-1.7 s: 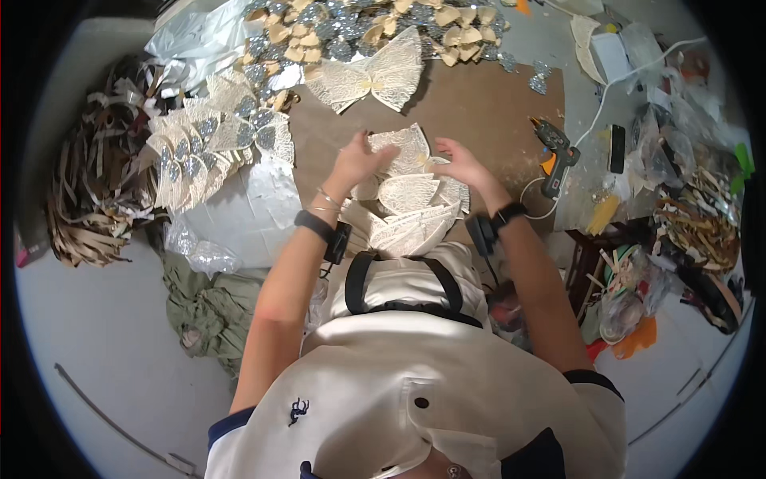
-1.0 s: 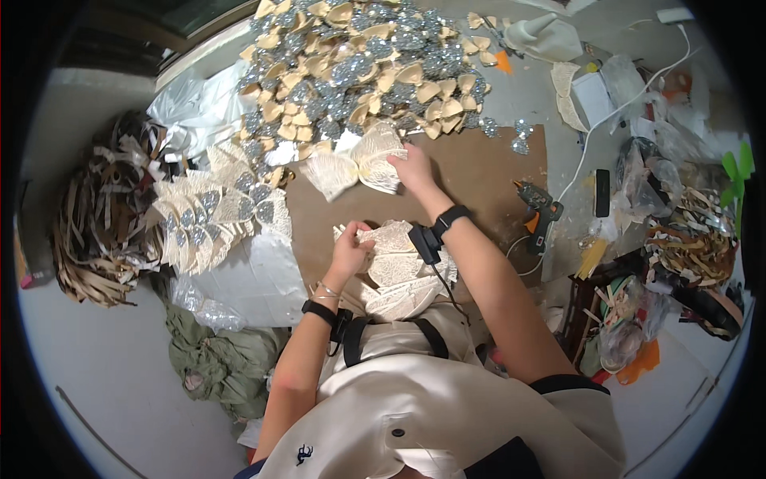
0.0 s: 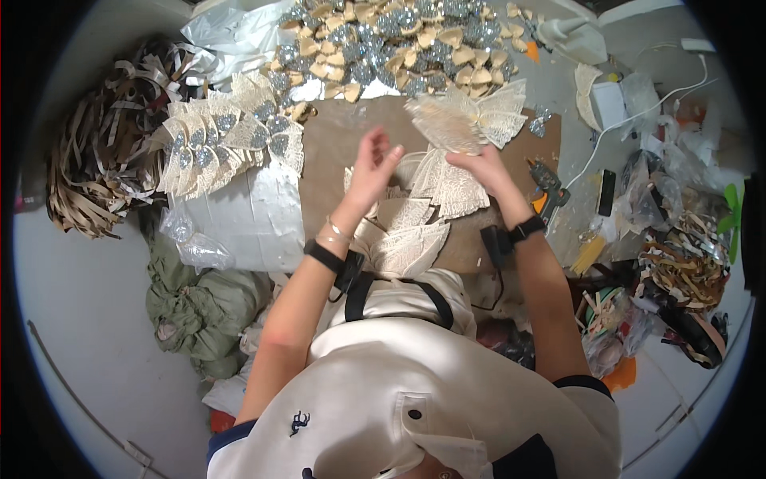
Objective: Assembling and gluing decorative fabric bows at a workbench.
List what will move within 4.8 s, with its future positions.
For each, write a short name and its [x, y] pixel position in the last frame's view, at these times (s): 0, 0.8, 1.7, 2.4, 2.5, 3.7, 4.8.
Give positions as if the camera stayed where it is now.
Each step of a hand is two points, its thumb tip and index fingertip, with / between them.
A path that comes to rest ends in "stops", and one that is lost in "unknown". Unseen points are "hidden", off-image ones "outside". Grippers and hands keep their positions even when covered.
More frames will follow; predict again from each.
stack of cream lace bows: [452, 158] [450, 183] [424, 219] [418, 228] [419, 229] [426, 232] [434, 246]
left hand: [400, 151]/[383, 129] [420, 213]/[372, 141] [429, 314]/[393, 172] [417, 274]/[411, 232] [419, 275]/[410, 232] [441, 311]/[424, 229] [442, 284]/[414, 268]
right hand: [448, 157]/[451, 141] [463, 199]/[414, 169] [437, 229]/[407, 185] [442, 250]/[418, 192] [443, 250]/[418, 193] [465, 211]/[430, 197] [471, 208]/[424, 193]

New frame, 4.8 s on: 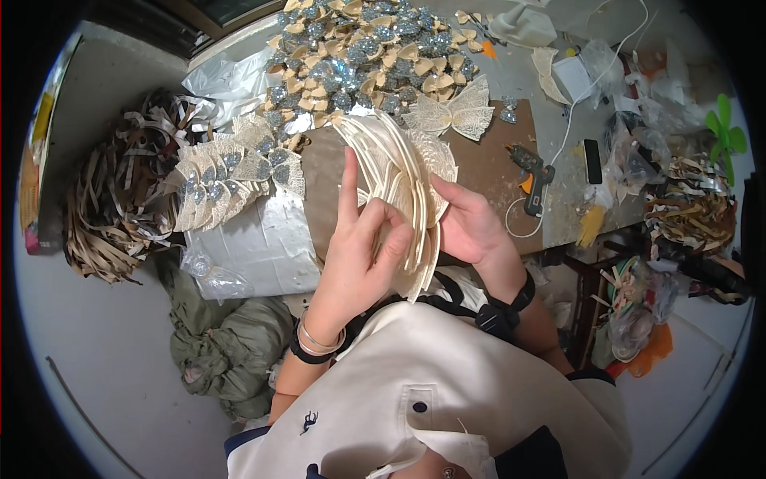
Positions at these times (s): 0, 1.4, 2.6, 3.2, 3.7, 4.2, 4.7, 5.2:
stack of cream lace bows: [401, 198] [456, 123] [456, 109] stops
stack of cream lace bows: hidden [400, 205] [385, 213] [371, 211] [411, 166] [419, 187] [414, 193] [412, 192]
left hand: [420, 235]/[396, 231] [441, 187]/[452, 163] [380, 232]/[383, 206] [382, 205]/[379, 186] [423, 225]/[406, 174] [400, 210]/[377, 155] [382, 215]/[378, 170] [378, 206]/[369, 160]
right hand: [435, 173]/[395, 172] [464, 130]/[465, 124] [413, 231]/[418, 218] [392, 183]/[409, 160] [416, 178]/[390, 172] [440, 183]/[407, 166] [440, 179]/[411, 172] [435, 196]/[408, 187]

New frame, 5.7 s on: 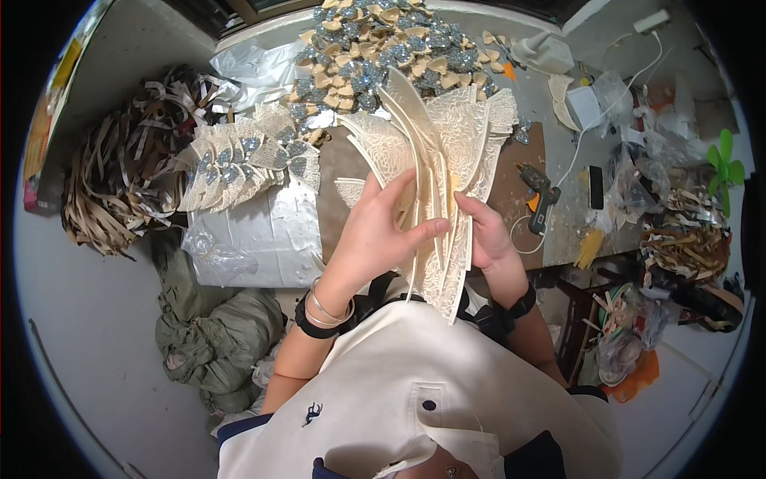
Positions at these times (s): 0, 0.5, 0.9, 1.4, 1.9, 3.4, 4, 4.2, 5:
stack of cream lace bows: [431, 192] [426, 191] [434, 193] [420, 199] [412, 205] [485, 108] stops
stack of cream lace bows: hidden hidden hidden hidden hidden [408, 234] [410, 211] [385, 175] [415, 209]
left hand: [442, 229]/[405, 175] [432, 215]/[422, 182] [423, 213]/[416, 168] [450, 238]/[418, 185] [407, 212]/[404, 167] [382, 203]/[373, 198] [411, 236]/[404, 217] [402, 190]/[396, 174] [397, 216]/[389, 179]
right hand: [460, 193]/[429, 184] [456, 188]/[425, 181] [472, 182]/[427, 179] [467, 175]/[417, 180] [453, 187]/[426, 177] [480, 179]/[479, 171] [440, 256]/[440, 249] [431, 235]/[436, 215] [431, 185]/[408, 183]

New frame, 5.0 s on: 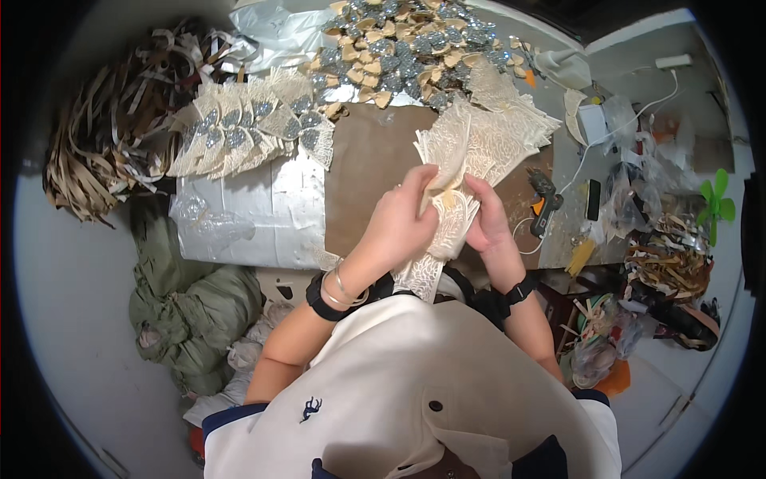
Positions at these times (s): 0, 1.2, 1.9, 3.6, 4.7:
stack of cream lace bows: [449, 198] [460, 185] [455, 181] [449, 190] [494, 99]
left hand: [432, 203]/[429, 163] [460, 218]/[440, 171] [435, 190]/[442, 140] [447, 192]/[424, 125] [376, 175]/[380, 173]
right hand: [466, 176]/[440, 171] [480, 185]/[457, 167] [463, 197]/[459, 162] [490, 214]/[461, 166] [508, 112]/[515, 90]

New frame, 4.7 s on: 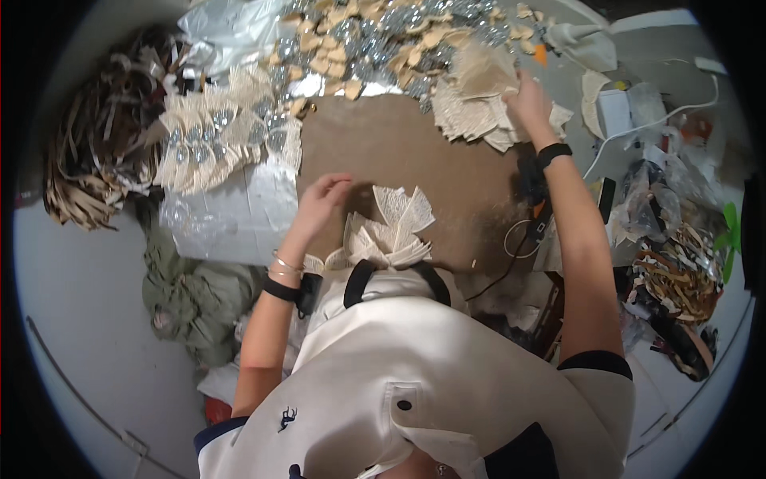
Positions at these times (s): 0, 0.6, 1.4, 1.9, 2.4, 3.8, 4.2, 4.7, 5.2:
stack of cream lace bows: [493, 81] [496, 104] stops
stack of cream lace bows: [393, 230] [382, 244] [426, 233] [415, 241] [430, 250] [454, 230] [455, 228] [446, 221] [439, 225]
cream lace bow: [326, 261] [314, 272] [301, 276] [311, 303] [425, 306] [431, 345] [422, 346] hidden hidden
left hand: [343, 183]/[350, 179] [329, 272]/[331, 259] [307, 239]/[313, 231] [329, 241]/[330, 216] [425, 256]/[408, 215] [402, 268]/[411, 226] [401, 271]/[411, 236] [462, 297]/[429, 251] [451, 300]/[428, 250]
right hand: [509, 97]/[519, 71] [418, 245]/[411, 225] [426, 247]/[426, 218] [406, 265]/[406, 227] [417, 283]/[412, 232] [464, 314]/[442, 250] [475, 321]/[455, 251] [465, 327]/[458, 235] [470, 322]/[459, 241]

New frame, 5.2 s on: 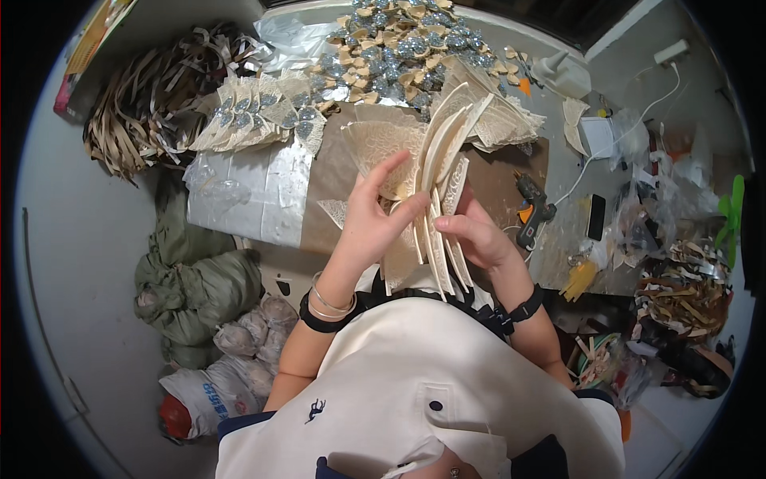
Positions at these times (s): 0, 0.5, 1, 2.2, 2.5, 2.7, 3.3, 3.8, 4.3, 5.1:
stack of cream lace bows: [425, 192] [413, 184] [465, 107] stops
cream lace bow: hidden hidden [435, 172] [433, 101] stops
cream lace bow: [337, 218] [337, 218] [337, 218] [382, 242] [390, 243] [406, 216] [542, 127] [474, 82] hidden hidden
cream lace bow: hidden hidden [413, 214] [408, 215] [436, 212] [434, 199] [552, 137] [480, 84] hidden hidden
bunch of small silver glitter bows: [407, 22] [407, 22] [407, 22] [407, 22] [407, 22] [407, 22] [407, 22] [407, 22] [398, 21] [374, 74]
left hand: [422, 201]/[403, 153] [402, 193]/[395, 154] [407, 199]/[433, 174] [383, 240]/[376, 244] [382, 239]/[380, 232] [406, 212]/[405, 192] [474, 174]/[478, 160] [265, 17]/[269, 19] [366, 17]/[359, 21] [365, 76]/[355, 75]
right hand: [440, 222]/[432, 163] [436, 213]/[431, 162] [457, 223]/[462, 161] [414, 210]/[411, 205] [436, 226]/[436, 211] [434, 229]/[441, 193] [555, 158]/[566, 118] outside [424, 10]/[440, 16] [381, 60]/[381, 48]

